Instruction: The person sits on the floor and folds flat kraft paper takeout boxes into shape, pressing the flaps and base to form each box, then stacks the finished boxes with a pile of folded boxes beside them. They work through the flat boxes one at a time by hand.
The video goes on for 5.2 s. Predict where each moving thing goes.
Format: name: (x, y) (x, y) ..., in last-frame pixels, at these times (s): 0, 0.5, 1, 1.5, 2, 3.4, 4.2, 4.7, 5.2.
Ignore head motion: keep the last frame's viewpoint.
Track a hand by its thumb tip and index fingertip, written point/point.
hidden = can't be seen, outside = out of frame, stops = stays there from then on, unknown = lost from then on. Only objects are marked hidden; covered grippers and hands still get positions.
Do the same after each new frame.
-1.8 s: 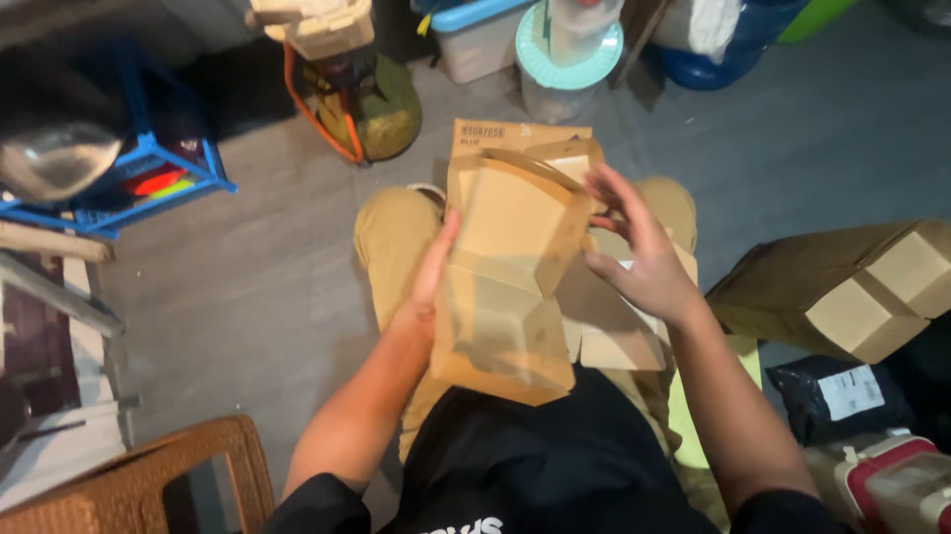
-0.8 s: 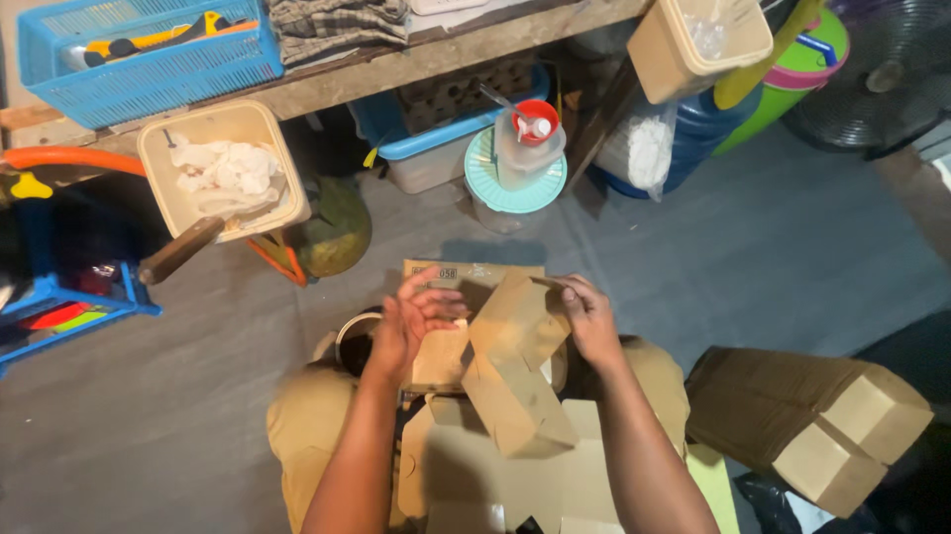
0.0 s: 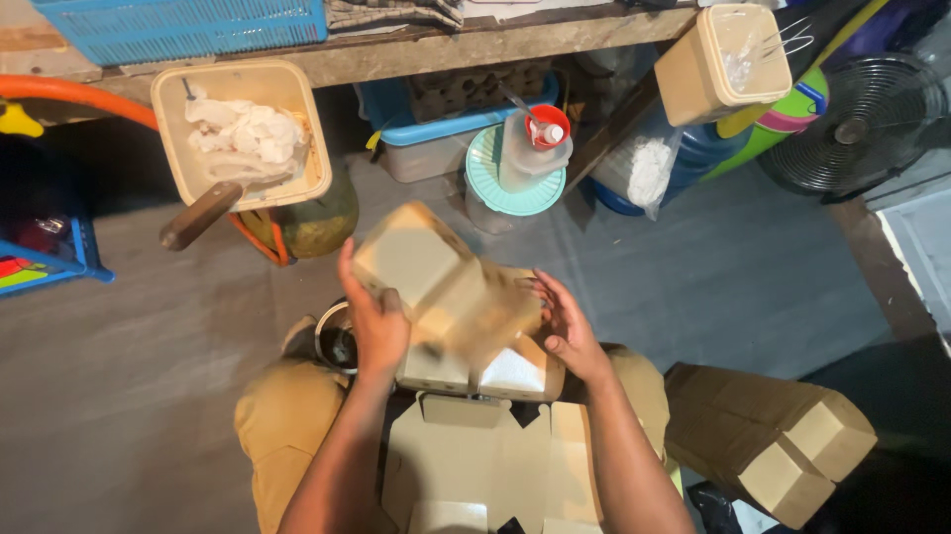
folded kraft takeout box: (446, 289) (495, 312) (488, 338) (492, 339) (488, 338) (488, 333) (481, 330) (478, 344) (478, 344)
left hand: (388, 285)/(343, 227) (432, 304)/(421, 275) (422, 341)/(424, 272) (419, 321)/(419, 272) (416, 317)/(412, 269) (432, 320)/(419, 271) (431, 324)/(414, 271) outside outside
right hand: (545, 340)/(534, 263) (551, 308)/(565, 238) (570, 367)/(580, 256) (572, 347)/(557, 290) (566, 336)/(564, 279) (547, 324)/(570, 273) (510, 340)/(533, 275) (545, 297)/(577, 254) (548, 296)/(580, 257)

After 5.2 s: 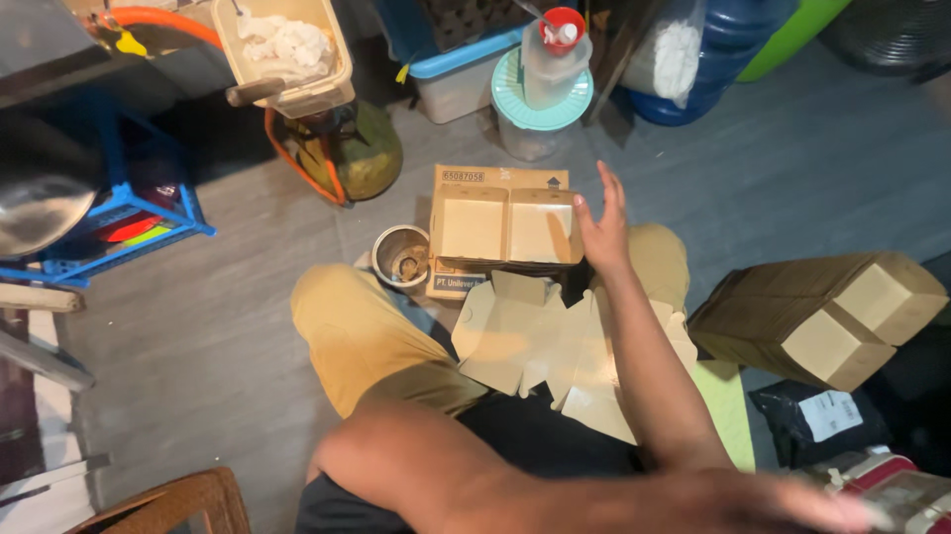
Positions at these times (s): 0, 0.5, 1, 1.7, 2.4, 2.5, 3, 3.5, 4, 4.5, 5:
stack of flat kraft box blanks: (553, 344) (547, 350) (545, 350) (544, 359) stops
left hand: outside (494, 316)/(471, 283) (498, 302)/(465, 278) (486, 307)/(456, 288) (484, 319)/(455, 303) stops
right hand: (571, 184)/(599, 142) (631, 175)/(631, 159) (607, 173)/(596, 176) (596, 183)/(582, 185) (582, 198)/(569, 200) (582, 199)/(569, 200) (575, 197)/(568, 199) (585, 194)/(577, 195) (580, 193)/(571, 197) stops

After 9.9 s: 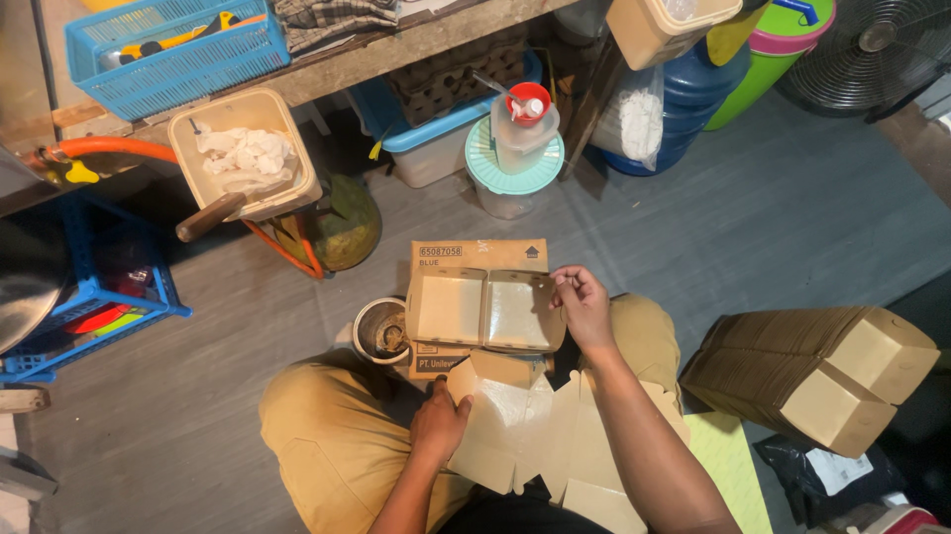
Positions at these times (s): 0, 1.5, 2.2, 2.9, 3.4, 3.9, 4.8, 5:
stack of flat kraft box blanks: (544, 432) (544, 431) (545, 433) (536, 440) (517, 434) (518, 436) stops
left hand: (475, 390)/(442, 374) (476, 388)/(443, 369) (477, 389)/(451, 364) (440, 414)/(421, 392) (417, 427)/(384, 403) (420, 439)/(384, 398) (414, 437)/(398, 403) (413, 443)/(402, 419)
right hand: (553, 265)/(546, 266) (552, 266)/(548, 265) (551, 265)/(548, 264) (543, 261)/(546, 257) (556, 328)/(564, 326) (607, 398)/(655, 352) (620, 409)/(619, 381) (642, 411)/(619, 379)

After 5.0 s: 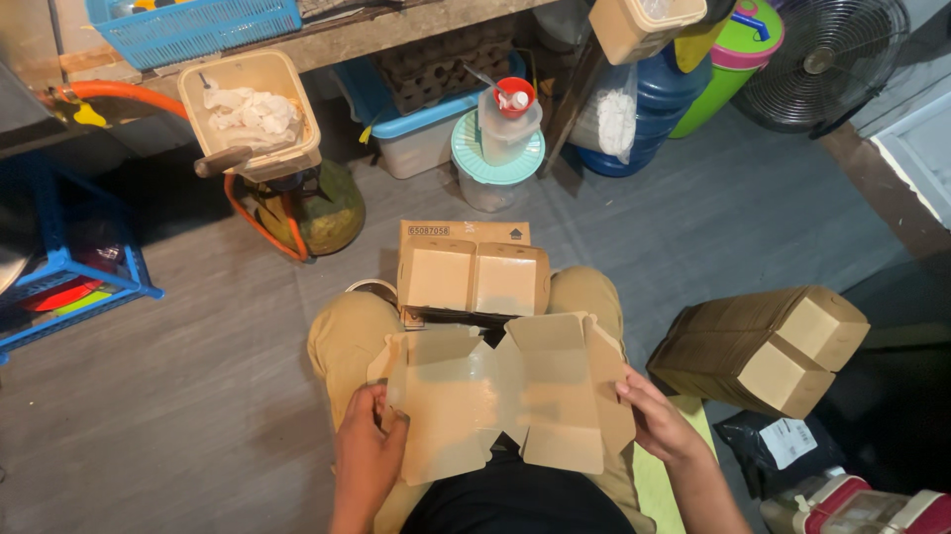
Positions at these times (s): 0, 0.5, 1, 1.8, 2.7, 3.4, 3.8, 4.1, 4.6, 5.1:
stack of flat kraft box blanks: (502, 392) (503, 388) (441, 405) stops
kraft takeout box blank: (505, 398) (503, 396) (504, 409) (554, 308) (599, 339) (586, 350) (607, 348) (607, 351) (598, 379) (574, 333)
left hand: (397, 413)/(387, 389) (412, 402)/(399, 377) (415, 391)/(402, 370) (475, 420)/(469, 405) (548, 411)/(538, 400) (532, 391)/(518, 399) (551, 396)/(536, 391) (551, 414)/(533, 388) (535, 422)/(514, 385) (540, 455)/(532, 398)
right hand: (614, 381)/(593, 355) (590, 382)/(572, 364) (591, 387)/(587, 352) (563, 472)/(524, 390) (565, 374)/(561, 349) (560, 384)/(567, 350) (572, 377)/(575, 344) (572, 382)/(572, 359) (559, 407)/(555, 375) (537, 425)/(540, 381)

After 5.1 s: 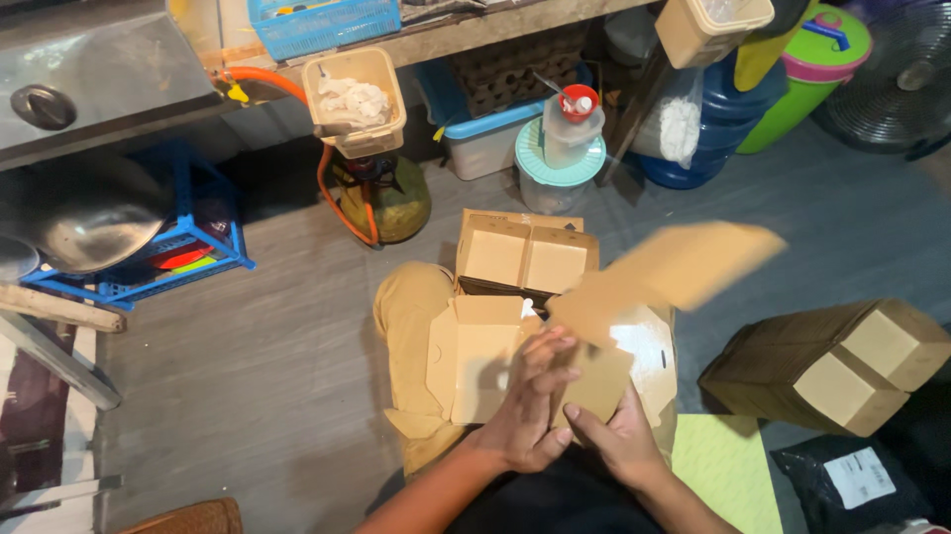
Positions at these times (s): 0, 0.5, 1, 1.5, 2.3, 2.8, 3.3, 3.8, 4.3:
kraft takeout box blank: (617, 319) (515, 375) (525, 381) (524, 378) (526, 388) (530, 391) (582, 369) (640, 367) (632, 409)
left hand: (572, 424)/(568, 368) (525, 434)/(533, 407) (506, 460)/(519, 443) (518, 453)/(521, 430) (525, 470)/(520, 443) (528, 465)/(523, 444) (583, 476)/(552, 363) (531, 369)/(550, 373) (569, 434)/(579, 366)
right hand: (573, 408)/(580, 368) (542, 439)/(531, 426) (534, 443)/(527, 449) (540, 444)/(537, 439) (537, 460)/(523, 449) (537, 464)/(535, 467) (592, 405)/(567, 377) (561, 471)/(557, 434) (582, 441)/(583, 458)

